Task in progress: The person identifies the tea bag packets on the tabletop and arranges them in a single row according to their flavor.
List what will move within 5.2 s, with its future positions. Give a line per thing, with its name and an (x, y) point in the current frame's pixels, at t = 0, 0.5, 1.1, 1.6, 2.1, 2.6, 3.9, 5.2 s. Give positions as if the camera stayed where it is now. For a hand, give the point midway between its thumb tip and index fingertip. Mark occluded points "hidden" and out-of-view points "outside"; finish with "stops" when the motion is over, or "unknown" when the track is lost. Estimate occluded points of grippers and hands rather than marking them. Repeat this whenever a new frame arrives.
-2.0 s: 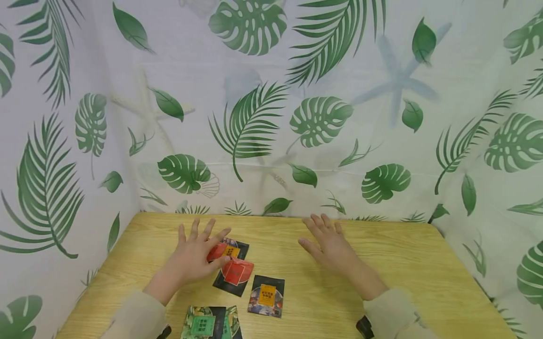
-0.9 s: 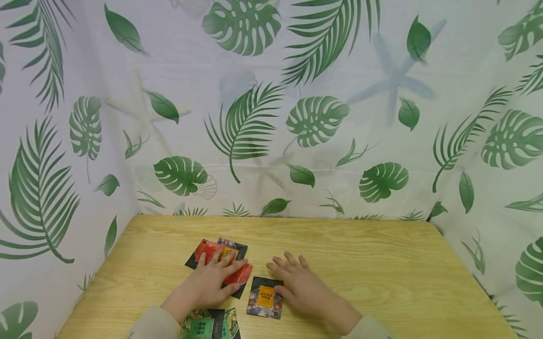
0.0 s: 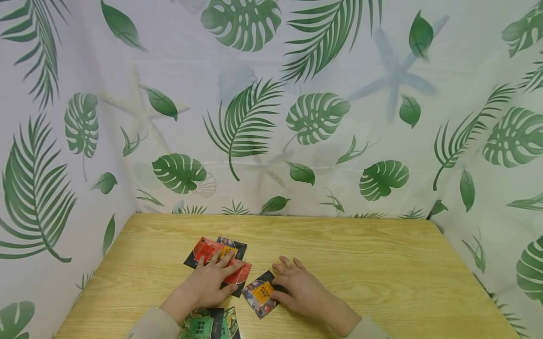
black tea packet with orange label: (263, 294) (262, 295) (260, 296) (261, 299) (276, 294) (296, 293) (347, 293) hidden
right hand: (279, 278) (275, 278) (271, 279) (266, 285) (278, 283) (298, 280) (343, 283) unknown

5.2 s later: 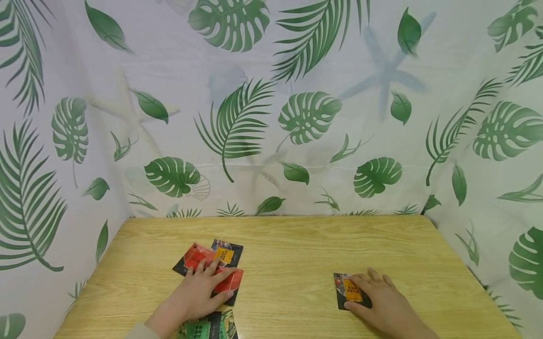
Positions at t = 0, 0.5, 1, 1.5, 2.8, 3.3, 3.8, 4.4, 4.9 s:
black tea packet with orange label: (224, 255) (225, 255) (226, 256) (225, 257) (236, 262) (241, 265) (249, 269) (259, 275) (267, 281)
red and black tea packet: (224, 284) (223, 286) (223, 286) (219, 288) (211, 297) stops
left hand: (247, 268) (240, 243) (240, 243) (241, 245) (256, 253) (260, 256) unknown

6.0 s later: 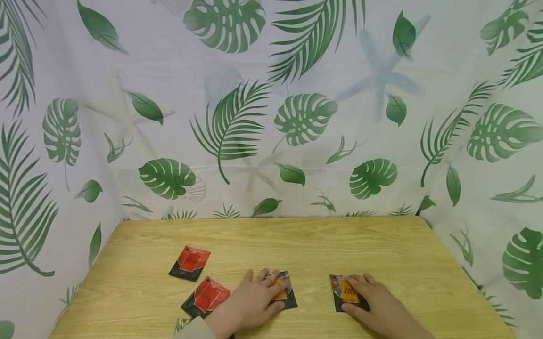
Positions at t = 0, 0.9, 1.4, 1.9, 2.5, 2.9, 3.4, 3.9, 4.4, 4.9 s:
black tea packet with orange label: (280, 291) (294, 292) (298, 292) stops
left hand: (296, 282) (310, 282) unknown

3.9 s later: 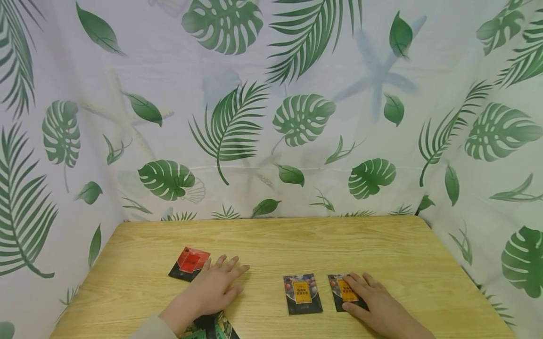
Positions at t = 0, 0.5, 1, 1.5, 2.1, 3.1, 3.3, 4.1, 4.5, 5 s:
red and black tea packet: (204, 300) (204, 300) (206, 301) (209, 301) (218, 300) (233, 297) (235, 298) (250, 298) (257, 297) (259, 297)
left hand: (259, 266) (242, 271) (230, 280) (229, 284) (238, 281) (250, 283) (255, 283) (269, 284) (275, 283) (277, 283)

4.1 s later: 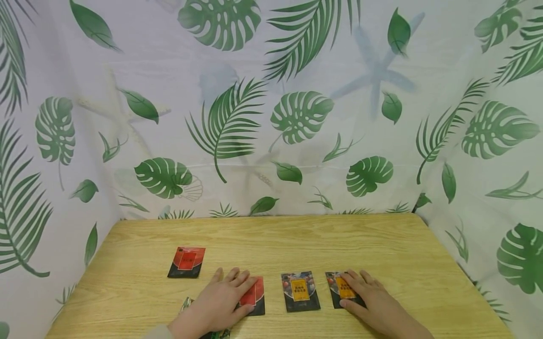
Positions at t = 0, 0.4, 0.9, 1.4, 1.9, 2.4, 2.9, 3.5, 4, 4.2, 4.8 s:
red and black tea packet: (248, 296) (255, 295) stops
red and black tea packet: (186, 262) (186, 262) (186, 262) (186, 262) (186, 262) (186, 262) (187, 262) (187, 262) (187, 262) (190, 263) (197, 269)
left hand: (267, 282) (273, 281) (275, 281) (277, 279) (265, 271) (238, 253) (218, 249) (208, 249) (209, 250) (210, 251) (217, 256)

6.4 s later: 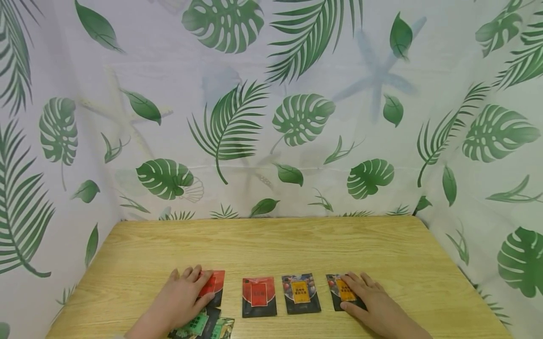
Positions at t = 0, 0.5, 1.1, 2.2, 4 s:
left hand: (228, 274) (229, 278) (232, 277) (227, 278) (211, 304)

